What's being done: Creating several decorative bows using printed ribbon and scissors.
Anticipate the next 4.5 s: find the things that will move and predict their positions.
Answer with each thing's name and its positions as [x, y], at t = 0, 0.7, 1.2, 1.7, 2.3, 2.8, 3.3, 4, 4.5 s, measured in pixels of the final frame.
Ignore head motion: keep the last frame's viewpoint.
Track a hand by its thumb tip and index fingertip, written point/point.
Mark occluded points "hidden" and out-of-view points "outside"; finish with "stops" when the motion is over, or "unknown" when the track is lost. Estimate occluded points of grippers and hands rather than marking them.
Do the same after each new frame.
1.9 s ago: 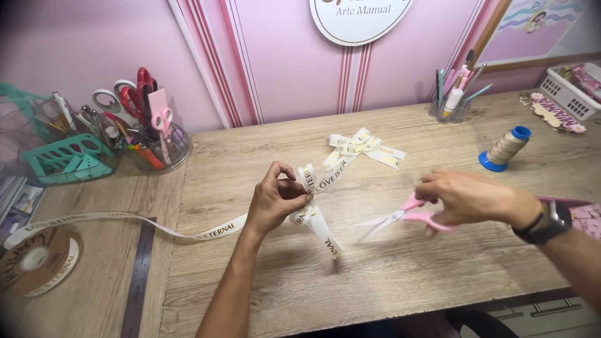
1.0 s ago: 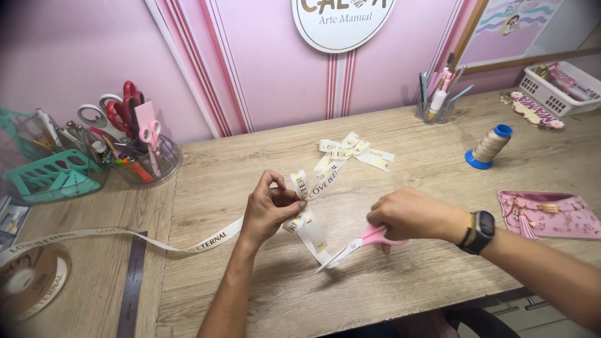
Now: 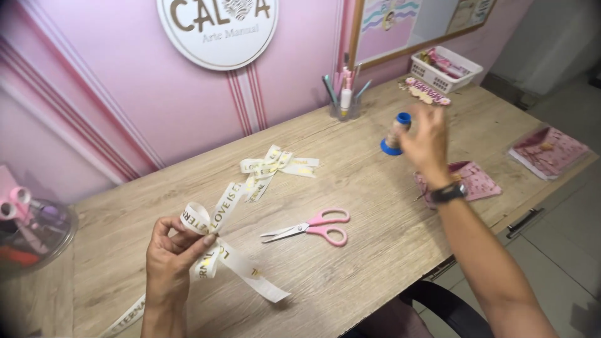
white printed ribbon bow: [214, 235] [234, 240] [254, 246] [257, 245] [259, 249] [273, 275] [286, 292] outside [177, 301]
beige thread on a blue spool: [396, 134] [396, 134] [396, 134] [396, 134] [396, 134] [347, 185] [322, 266] [314, 289] [364, 196]
left hand: [212, 241]/[185, 229] [231, 243]/[210, 229] [253, 250]/[228, 237] [255, 248]/[232, 235] [263, 254]/[235, 240] [272, 280]/[261, 252] [286, 297]/[276, 267] outside/[263, 314] [182, 304]/[169, 267]
right hand: [396, 125]/[410, 108] [342, 182]/[348, 179] [335, 188]/[340, 179] [335, 171]/[338, 157] [346, 169]/[345, 169] [288, 279]/[280, 285] [290, 328]/[267, 320] outside [362, 199]/[368, 183]

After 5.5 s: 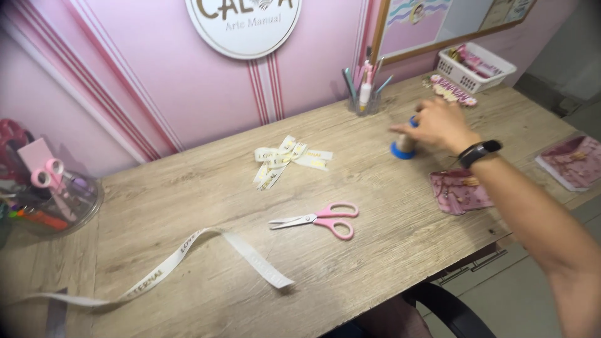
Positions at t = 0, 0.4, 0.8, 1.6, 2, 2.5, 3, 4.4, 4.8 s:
pink-handled scissors: [319, 218] [319, 218] [319, 218] [359, 234] [324, 238] [321, 221] stops
white printed ribbon bow: hidden hidden hidden [213, 157] [212, 164] [238, 199] [251, 216] [263, 216] [279, 213]
beige thread on a blue spool: [407, 139] [421, 125] [416, 127] stops
right hand: [395, 130]/[415, 130] [413, 115]/[434, 117] [344, 204]/[348, 195] [367, 266]/[368, 219] [324, 237]/[317, 213] [319, 207]/[310, 201] [270, 206]/[272, 208] [284, 221]/[283, 223] [283, 233]/[278, 236]

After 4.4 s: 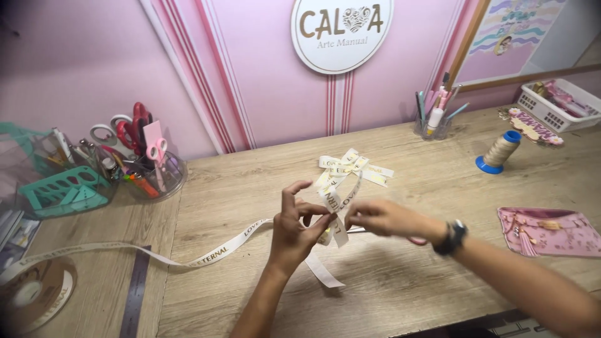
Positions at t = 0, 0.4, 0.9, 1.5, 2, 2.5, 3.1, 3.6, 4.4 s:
white printed ribbon bow: [334, 213] [348, 213] [334, 212] [337, 213] [363, 234] [347, 218] [348, 219] [349, 220] [364, 235]
left hand: [335, 219]/[311, 181] [346, 230]/[321, 185] [334, 216]/[294, 171] [337, 215]/[311, 205] [359, 241]/[338, 230] [342, 224]/[327, 212] [345, 239]/[335, 229] [347, 224]/[321, 222] [360, 239]/[312, 184]
right hand: [350, 222]/[348, 224] [351, 232]/[346, 234] [351, 224]/[352, 232] [368, 251]/[372, 259] [345, 214]/[350, 223] [359, 208]/[363, 217] [347, 261]/[357, 260] [355, 211]/[352, 217] [345, 206]/[345, 214]

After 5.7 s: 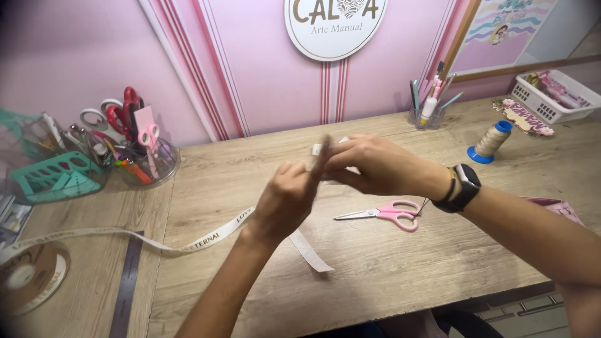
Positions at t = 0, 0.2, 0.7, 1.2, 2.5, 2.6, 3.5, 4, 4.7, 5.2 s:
white printed ribbon bow: [338, 216] [336, 216] [343, 256] [334, 259] [338, 258] [338, 257] [341, 256] [341, 258] [342, 246] [340, 251]
left hand: [319, 180]/[331, 148] [342, 222]/[361, 209] [339, 258]/[340, 250] [322, 250]/[324, 248] [334, 246]/[331, 249] [334, 244]/[330, 248] [336, 246]/[332, 252] [331, 242]/[329, 249] [313, 248]/[310, 250] [328, 221]/[332, 239]
right hand: [327, 180]/[327, 186] [337, 209]/[332, 207] [346, 240]/[345, 250] [339, 269]/[342, 271] [341, 257]/[333, 238] [338, 260]/[332, 239] [355, 251]/[343, 236] [352, 243]/[353, 253] [352, 247]/[356, 251] [348, 252]/[346, 252]

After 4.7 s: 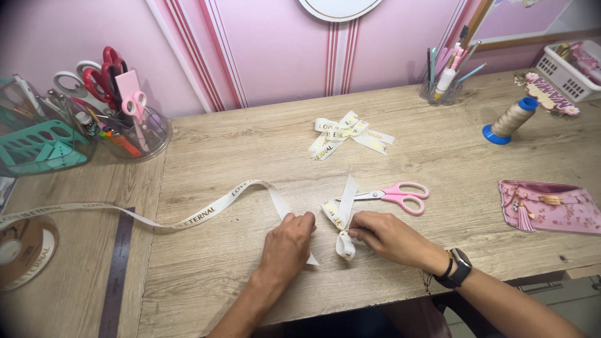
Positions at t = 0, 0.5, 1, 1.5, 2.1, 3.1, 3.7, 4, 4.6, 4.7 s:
white printed ribbon bow: [342, 230] [339, 235] [337, 234] [332, 229] [333, 232] [336, 235] [336, 238] [340, 239] [332, 239] [333, 240]
left hand: [311, 230]/[308, 232] [328, 204]/[331, 223] [338, 234]/[329, 225] [335, 265]/[327, 222] [334, 216]/[327, 233] [342, 231]/[345, 231] [336, 233]/[333, 234] [341, 237]/[342, 233] [335, 229]/[335, 233] [336, 230]/[335, 233]
right hand: [352, 232]/[356, 236] [347, 236]/[345, 235] [352, 235]/[348, 232] [336, 253]/[332, 229] [336, 246]/[337, 234] [346, 236]/[347, 235] [330, 221]/[340, 228] [341, 230]/[346, 236] [338, 255]/[344, 233] [337, 250]/[338, 229]

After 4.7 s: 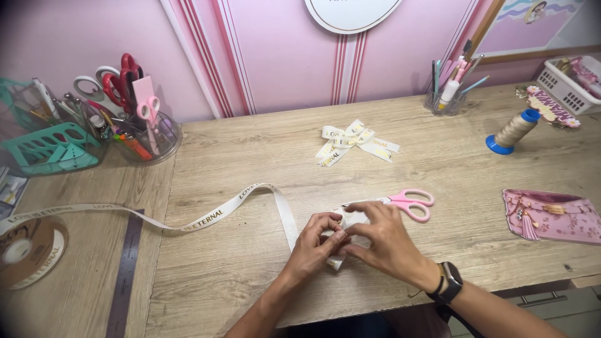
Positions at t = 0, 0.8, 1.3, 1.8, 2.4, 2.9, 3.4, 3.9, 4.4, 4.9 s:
left hand: [344, 232]/[343, 235] [335, 225]/[335, 230] [321, 216]/[323, 222] [335, 236]/[325, 243] [336, 232]/[321, 238] [344, 229]/[344, 232] [346, 237]/[346, 242] [342, 232]/[339, 239] [342, 233]/[340, 240] [331, 222]/[338, 230]
right hand: [344, 252]/[346, 231] [356, 229]/[354, 235] [367, 225]/[367, 225] [353, 236]/[377, 238] [350, 241]/[374, 247] [350, 251]/[359, 254] [346, 209]/[337, 211] [345, 249]/[338, 227] [347, 245]/[334, 220] [362, 228]/[361, 240]

